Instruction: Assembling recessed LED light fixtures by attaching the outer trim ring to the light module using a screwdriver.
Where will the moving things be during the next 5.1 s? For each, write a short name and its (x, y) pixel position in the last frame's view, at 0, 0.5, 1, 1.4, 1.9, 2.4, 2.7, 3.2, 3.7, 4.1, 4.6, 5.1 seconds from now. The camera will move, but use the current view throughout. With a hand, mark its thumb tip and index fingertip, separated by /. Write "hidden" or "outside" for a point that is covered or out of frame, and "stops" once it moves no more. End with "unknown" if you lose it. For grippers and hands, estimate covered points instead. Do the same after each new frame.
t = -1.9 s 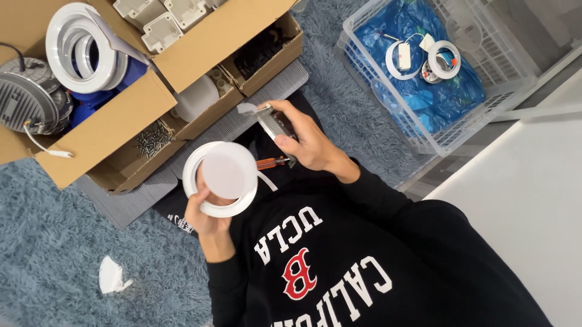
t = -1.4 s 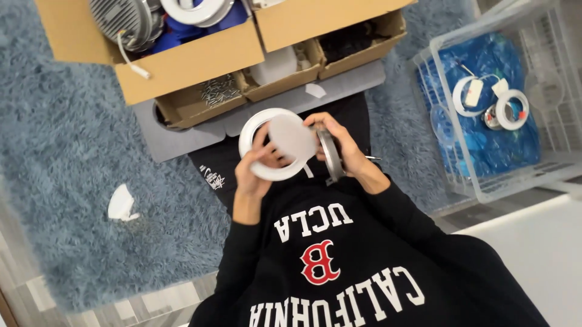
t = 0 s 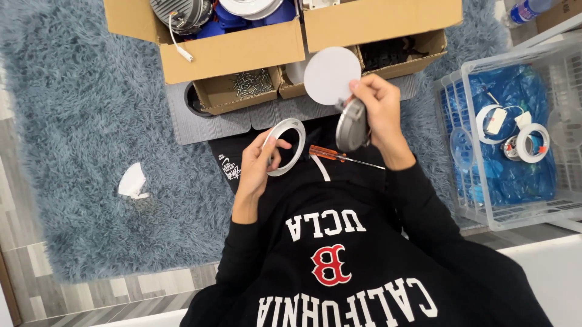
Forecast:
white trim ring: (284, 147) (286, 149) (289, 145) (297, 135) (304, 126) (308, 138) (306, 139) (302, 139) (230, 29) outside outside (234, 10)
frosted white diffuser disc: (332, 76) (327, 73) (314, 68) stops
gray round LED light module: (352, 125) (348, 121) (347, 172) (345, 170) (350, 168) (350, 168) (350, 172) (348, 175) (352, 178) (349, 180) (344, 178) (327, 145)
left hand: (272, 137)/(279, 126) (264, 141)/(277, 128) (260, 144)/(277, 132) (276, 139)/(273, 114) (281, 150)/(264, 112) (281, 148)/(276, 140) (277, 151)/(272, 143) (277, 148)/(270, 138) (194, 49)/(185, 32) outside (229, 9)/outside (338, 183)/(313, 132)
right hand: (353, 85)/(351, 92) (349, 78)/(347, 86) (330, 129)/(314, 132) (339, 123)/(322, 126) (339, 130)/(342, 99) (340, 132)/(340, 122) (338, 137)/(339, 131) (337, 143)/(340, 138) (342, 141)/(336, 140) (339, 143)/(332, 144) (336, 139)/(331, 144) (327, 132)/(323, 123)

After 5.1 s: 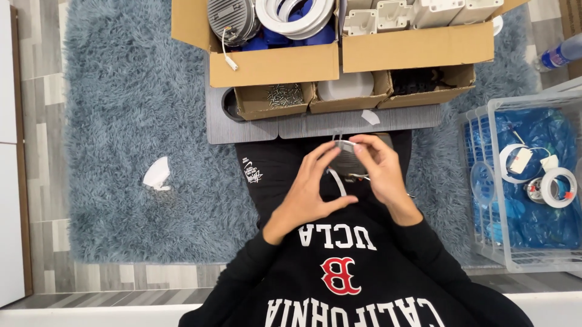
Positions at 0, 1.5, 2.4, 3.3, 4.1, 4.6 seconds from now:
gray round LED light module: (349, 159) (282, 157) (296, 160) (302, 160) (319, 159) (314, 163)
orange-handled screwdriver: hidden (343, 174) (377, 156) (368, 161) (401, 151) (384, 153)
left hand: (356, 197)/(339, 145) (238, 148)/(290, 143) (265, 154)/(299, 134) (271, 154)/(303, 134) (263, 166)/(288, 152) (289, 152)/(318, 136)
right hand: (350, 147)/(347, 138) (347, 180)/(346, 170) (410, 155)/(448, 150) (396, 172)/(432, 164) (429, 155)/(494, 160) (408, 157)/(468, 160)

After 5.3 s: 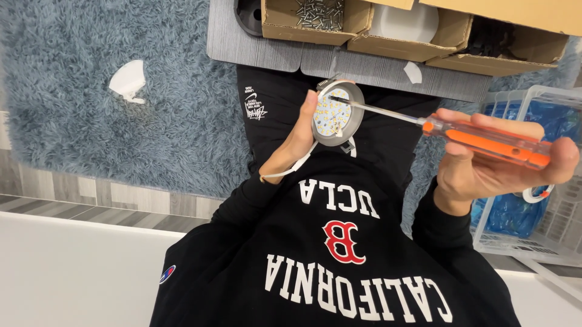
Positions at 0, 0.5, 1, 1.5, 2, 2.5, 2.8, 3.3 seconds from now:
gray round LED light module: (337, 113) (333, 110) (335, 109) (333, 109) (327, 106) (328, 106) (329, 107) (350, 91)
orange-handled screwdriver: (450, 129) (433, 137) (423, 152) (429, 146) (439, 142) (439, 144) (435, 151) (505, 153)
left hand: (309, 92)/(349, 84) (299, 87)/(348, 81) (305, 89)/(348, 85) (303, 89)/(345, 83) (293, 87)/(340, 80) (295, 87)/(340, 76) (298, 89)/(340, 77) (336, 84)/(368, 40)
right hand: (455, 139)/(565, 153) (447, 151)/(549, 145) (434, 174)/(515, 178) (437, 164)/(537, 165) (450, 154)/(542, 147) (439, 157)/(535, 152) (431, 160)/(525, 165) (552, 161)/(574, 147)

